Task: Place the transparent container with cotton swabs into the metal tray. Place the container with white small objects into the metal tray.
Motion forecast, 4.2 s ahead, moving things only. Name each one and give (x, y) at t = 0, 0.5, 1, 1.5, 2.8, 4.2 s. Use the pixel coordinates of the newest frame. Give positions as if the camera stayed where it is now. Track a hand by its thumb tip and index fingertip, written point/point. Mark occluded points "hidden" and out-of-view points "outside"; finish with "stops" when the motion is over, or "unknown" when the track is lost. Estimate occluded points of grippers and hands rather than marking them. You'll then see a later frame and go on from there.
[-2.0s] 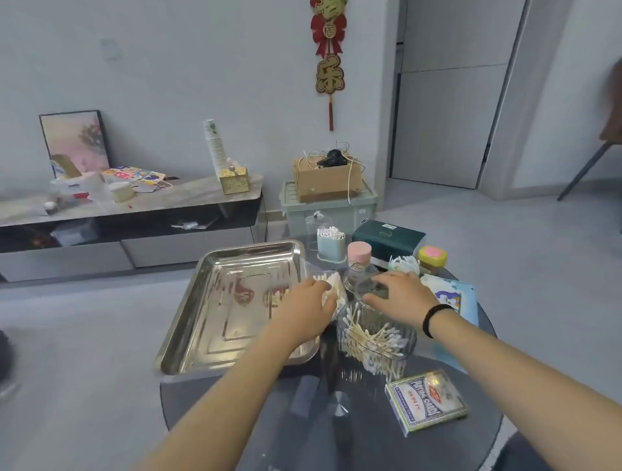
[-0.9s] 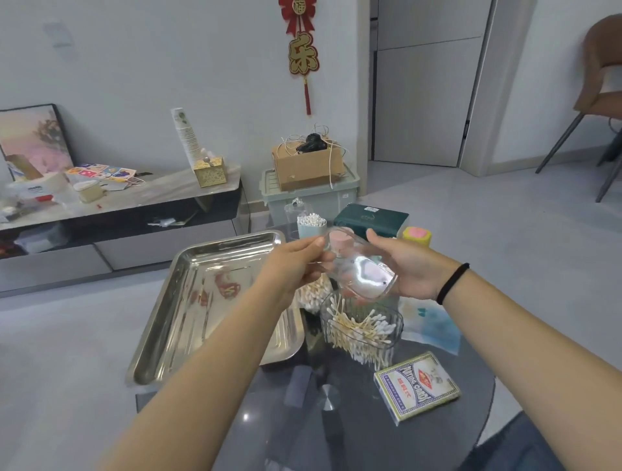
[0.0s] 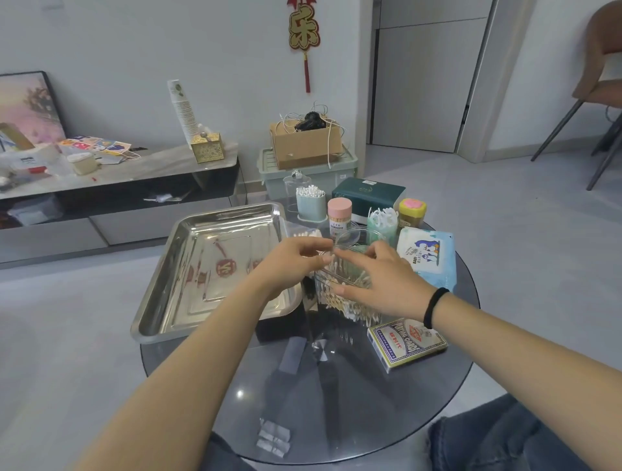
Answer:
clear rectangular cotton swab box: (344, 293) (347, 296) (348, 287) (265, 240) (243, 220) (208, 223)
clear rectangular lid: (345, 264) (345, 270) (346, 265) (265, 219) (241, 203) (205, 207)
clear swab holder cover with knob: (297, 185) (297, 185) (297, 185) (297, 185) (297, 185) (305, 162)
left hand: (330, 257)/(333, 242) (324, 269)/(327, 250) (327, 258)/(327, 244) (240, 235)/(245, 203) (221, 213)/(223, 190) (302, 190)/(296, 171)
right hand: (331, 282)/(331, 242) (333, 290)/(327, 249) (335, 285)/(325, 247) (267, 237)/(251, 202) (259, 205)/(249, 191) (305, 159)/(306, 145)

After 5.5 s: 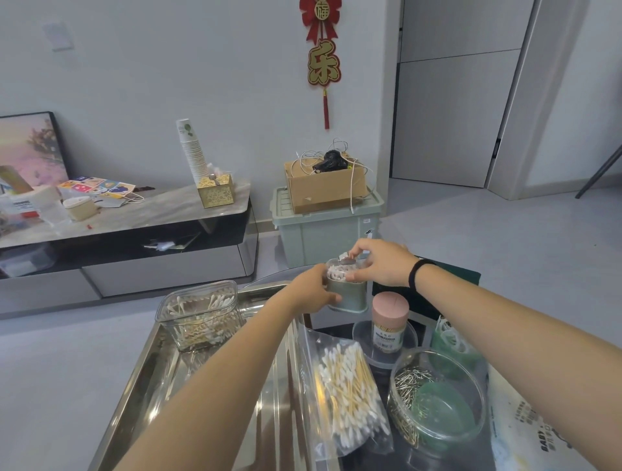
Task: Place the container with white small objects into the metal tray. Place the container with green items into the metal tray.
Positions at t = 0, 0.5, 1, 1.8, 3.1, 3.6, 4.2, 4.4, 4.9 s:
pale green cotton swab holder: (347, 289) (340, 263) (273, 298) (264, 303) stops
clear swab holder cover with knob: (347, 268) (342, 241) (272, 276) (261, 285) stops
plastic bag of cotton swabs: (350, 393) (350, 393) (350, 393) (350, 393) (160, 397) (158, 395) stops
translucent green cap: (442, 411) (442, 411) (442, 411) (442, 411) (442, 411) (442, 411) (442, 411) (437, 423) (412, 440)
round clear paper clip jar: (434, 404) (434, 404) (434, 404) (434, 404) (434, 404) (434, 404) (422, 422) (429, 418) (405, 434)
left hand: (342, 298)/(337, 272) (335, 267)/(329, 254) (275, 308)/(255, 281) (262, 326)/(273, 320) (125, 368)/(112, 392) (180, 371)/(189, 344) (387, 402)/(389, 379) (404, 392)/(405, 375) (399, 383)/(384, 373)
right hand: (343, 275)/(350, 258) (345, 246)/(344, 233) (270, 282)/(278, 267) (281, 290)/(284, 263) (171, 371)/(174, 371) (224, 379)/(221, 353) (442, 389)/(411, 366) (455, 389)/(441, 368) (429, 388)/(415, 374)

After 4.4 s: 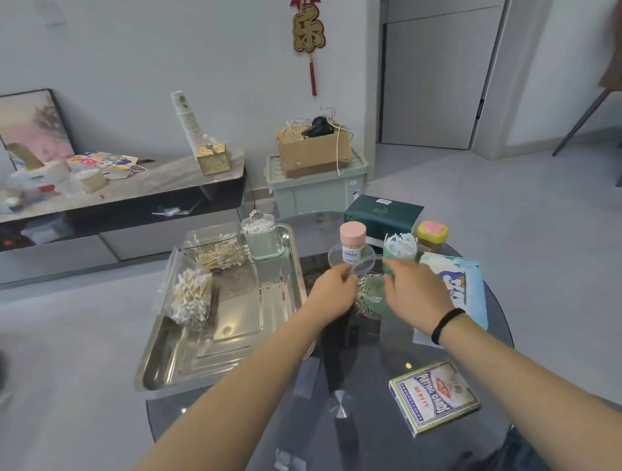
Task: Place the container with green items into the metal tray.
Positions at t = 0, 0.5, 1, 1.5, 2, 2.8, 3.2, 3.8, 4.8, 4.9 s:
green floss pick container: (399, 249) (399, 249) (399, 249) (399, 249) (398, 243) (318, 268) (321, 272) (314, 268) stops
translucent green cap: (377, 296) (360, 306) (358, 283) (423, 232) (429, 230) (339, 250) (336, 257) stops
round clear paper clip jar: (372, 293) (357, 304) stops
left hand: (355, 277)/(359, 271) (354, 274)/(344, 270) (356, 263)/(343, 269) (388, 227)/(388, 227) (407, 251)/(387, 223) (340, 280)/(326, 251) (350, 282)/(324, 251) (343, 281)/(328, 244) stops
right hand: (387, 271)/(382, 264) (372, 274)/(365, 268) (370, 254)/(368, 269) (423, 209)/(409, 221) (431, 206)/(419, 216) (342, 240)/(332, 225) (334, 256)/(326, 229) (343, 256)/(330, 234) (337, 252)/(320, 237) (337, 250)/(321, 234)

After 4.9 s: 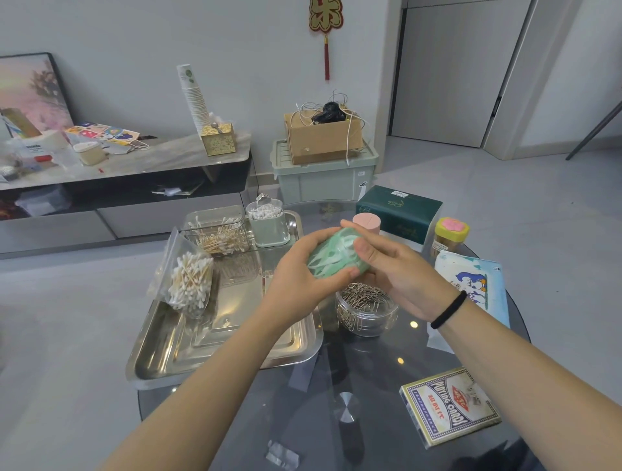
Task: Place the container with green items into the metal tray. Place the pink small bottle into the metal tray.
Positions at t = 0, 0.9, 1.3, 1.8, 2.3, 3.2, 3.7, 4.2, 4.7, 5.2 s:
green floss pick container: (328, 258) (331, 271) (268, 249) (227, 257) (201, 244) (218, 250) stops
translucent green cap: (352, 249) (352, 262) (279, 238) (231, 242) (208, 237) (216, 241) stops
round clear paper clip jar: (367, 307) (367, 307) (367, 307) (367, 307) (367, 307) (367, 307) (370, 303) (340, 287) (330, 296) (322, 269)
small pink-capped bottle: (366, 223) (366, 223) (366, 223) (366, 223) (366, 223) (366, 223) (361, 228) (255, 275) (226, 271) (226, 278)
left hand: (358, 273)/(342, 234) (357, 285)/(343, 235) (291, 258)/(273, 230) (230, 255)/(220, 228) (244, 251)/(231, 223) (349, 249)/(348, 252) (374, 221)/(358, 199) (274, 264)/(248, 250) (247, 263)/(213, 246) (304, 247)/(303, 248)
right hand: (356, 242)/(337, 223) (347, 256)/(334, 240) (292, 236)/(285, 235) (231, 246)/(236, 238) (297, 262)/(287, 252) (371, 252)/(367, 264) (369, 261)/(366, 272) (354, 241)/(358, 265) (347, 252)/(343, 274) (362, 230)/(350, 245)

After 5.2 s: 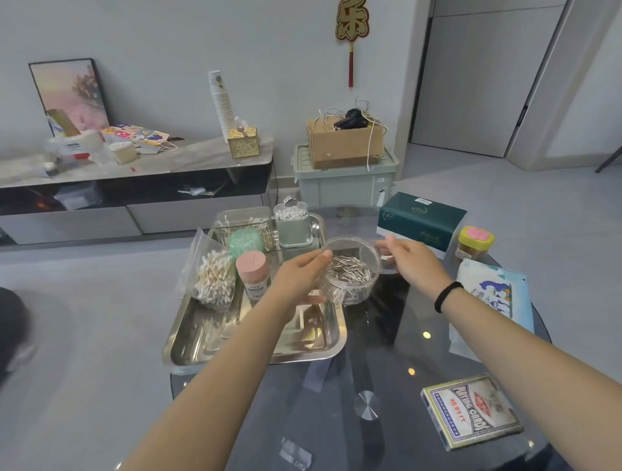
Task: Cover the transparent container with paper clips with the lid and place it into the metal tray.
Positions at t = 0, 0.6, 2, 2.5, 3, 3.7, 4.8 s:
round clear paper clip jar: (348, 271) (332, 261) (355, 277) (348, 275) (346, 272) (349, 269) (296, 263)
round clear lid with sticker: (387, 260) (386, 290) (357, 252) (345, 254) (345, 249) (363, 251) (295, 246)
left hand: (331, 249)/(328, 250) (309, 241)/(307, 243) (329, 240)/(352, 247) (332, 251)/(340, 250) (332, 244)/(339, 245) (328, 236)/(358, 239) (274, 273)/(277, 279)
right hand: (386, 235)/(373, 249) (364, 300)/(374, 256) (350, 271)/(353, 228) (364, 243)/(350, 240) (363, 239)/(351, 231) (352, 255)/(358, 229) (279, 264)/(296, 230)

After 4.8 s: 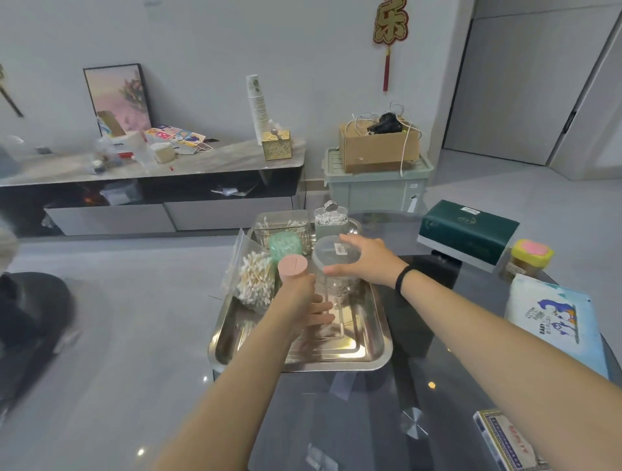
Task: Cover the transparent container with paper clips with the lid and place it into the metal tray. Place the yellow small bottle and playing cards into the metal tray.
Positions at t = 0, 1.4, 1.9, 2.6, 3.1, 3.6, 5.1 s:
small yellow-capped bottle: (528, 260) (531, 249) (529, 248) (524, 347) (523, 332) (449, 292) (284, 287)
pack of playing cards: (507, 440) (507, 440) (507, 440) (512, 424) (479, 404) (377, 308) hidden
left hand: (316, 278)/(316, 284) (462, 260)/(460, 263) (482, 273)/(490, 275) (527, 442)/(511, 411) (506, 450)/(482, 404) (384, 332)/(373, 306) (275, 305)/(270, 290)
right hand: (322, 269)/(337, 235) (501, 262)/(504, 237) (529, 250)/(521, 224) (511, 338)/(492, 304) (507, 320)/(491, 286) (439, 281)/(428, 251) (281, 294)/(280, 266)

